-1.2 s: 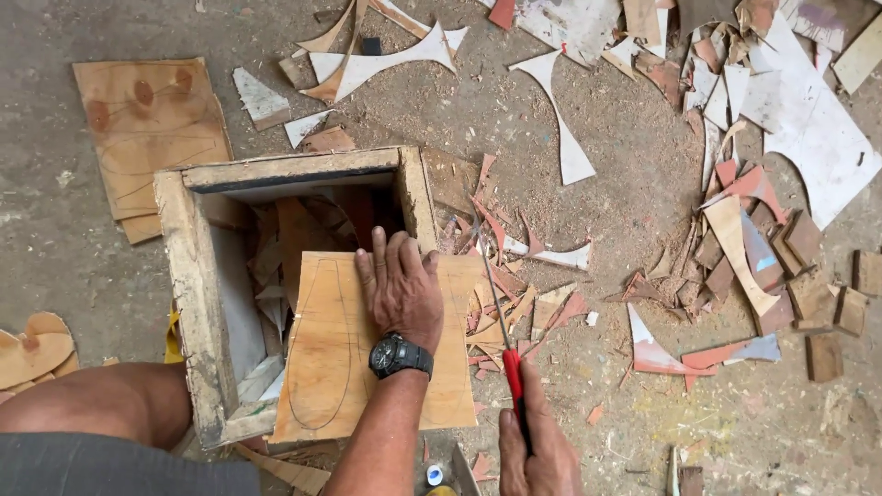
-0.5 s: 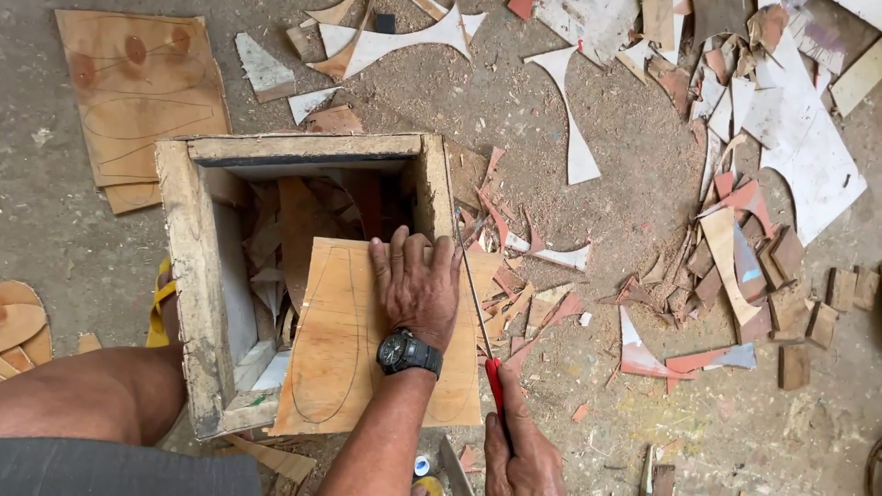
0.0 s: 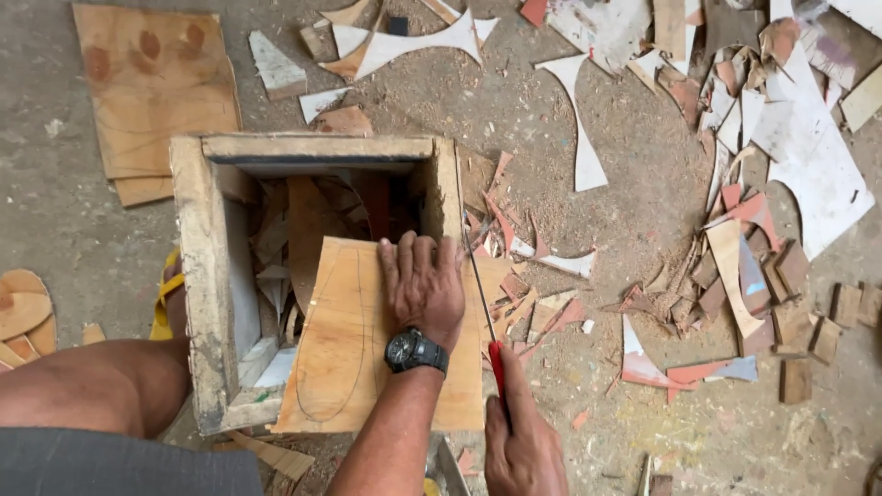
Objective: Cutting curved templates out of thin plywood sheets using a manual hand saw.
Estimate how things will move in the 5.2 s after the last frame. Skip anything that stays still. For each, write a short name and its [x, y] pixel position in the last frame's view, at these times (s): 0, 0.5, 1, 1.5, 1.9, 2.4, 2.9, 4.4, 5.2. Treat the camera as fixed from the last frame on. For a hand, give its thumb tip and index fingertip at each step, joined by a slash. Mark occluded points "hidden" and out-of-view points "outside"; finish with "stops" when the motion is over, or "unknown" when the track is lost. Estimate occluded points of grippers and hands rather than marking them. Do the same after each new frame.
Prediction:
hand saw with red handle: [492, 336] [478, 287] [469, 259] [472, 255] [504, 319] [484, 317] [498, 364] [471, 275] [490, 350]
right hand: [495, 403]/[504, 343] [478, 343]/[484, 290] [469, 306]/[476, 257] [471, 299]/[482, 253] [510, 391]/[526, 331] [484, 374]/[491, 320] [501, 435]/[514, 375] [466, 322]/[475, 273] [490, 418]/[504, 356]

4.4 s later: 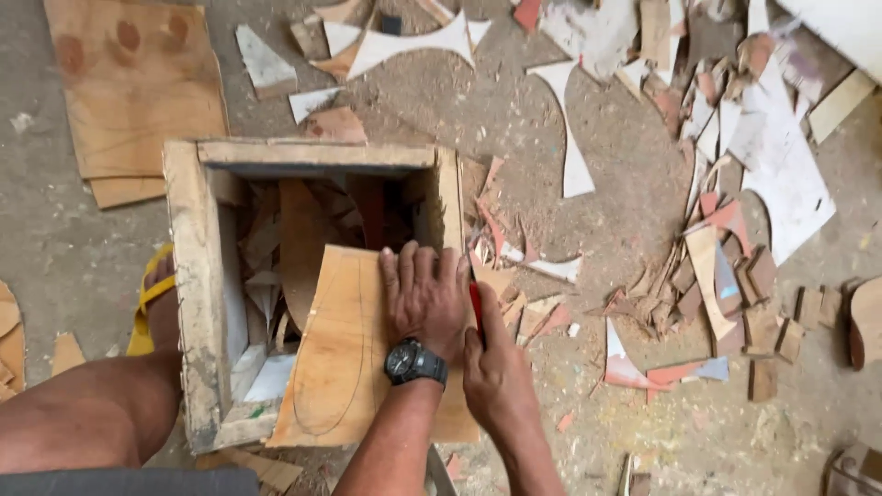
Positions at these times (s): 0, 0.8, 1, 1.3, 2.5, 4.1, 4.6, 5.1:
hand saw with red handle: [473, 282] [491, 357] [491, 369] [479, 316] [474, 299] [480, 311] [483, 346] [500, 403]
right hand: [469, 330]/[477, 281] [492, 426]/[504, 363] [495, 428]/[504, 362] [475, 371]/[485, 315] [471, 351]/[481, 301] [480, 365]/[489, 314] [487, 413]/[494, 355] [503, 476]/[507, 410]

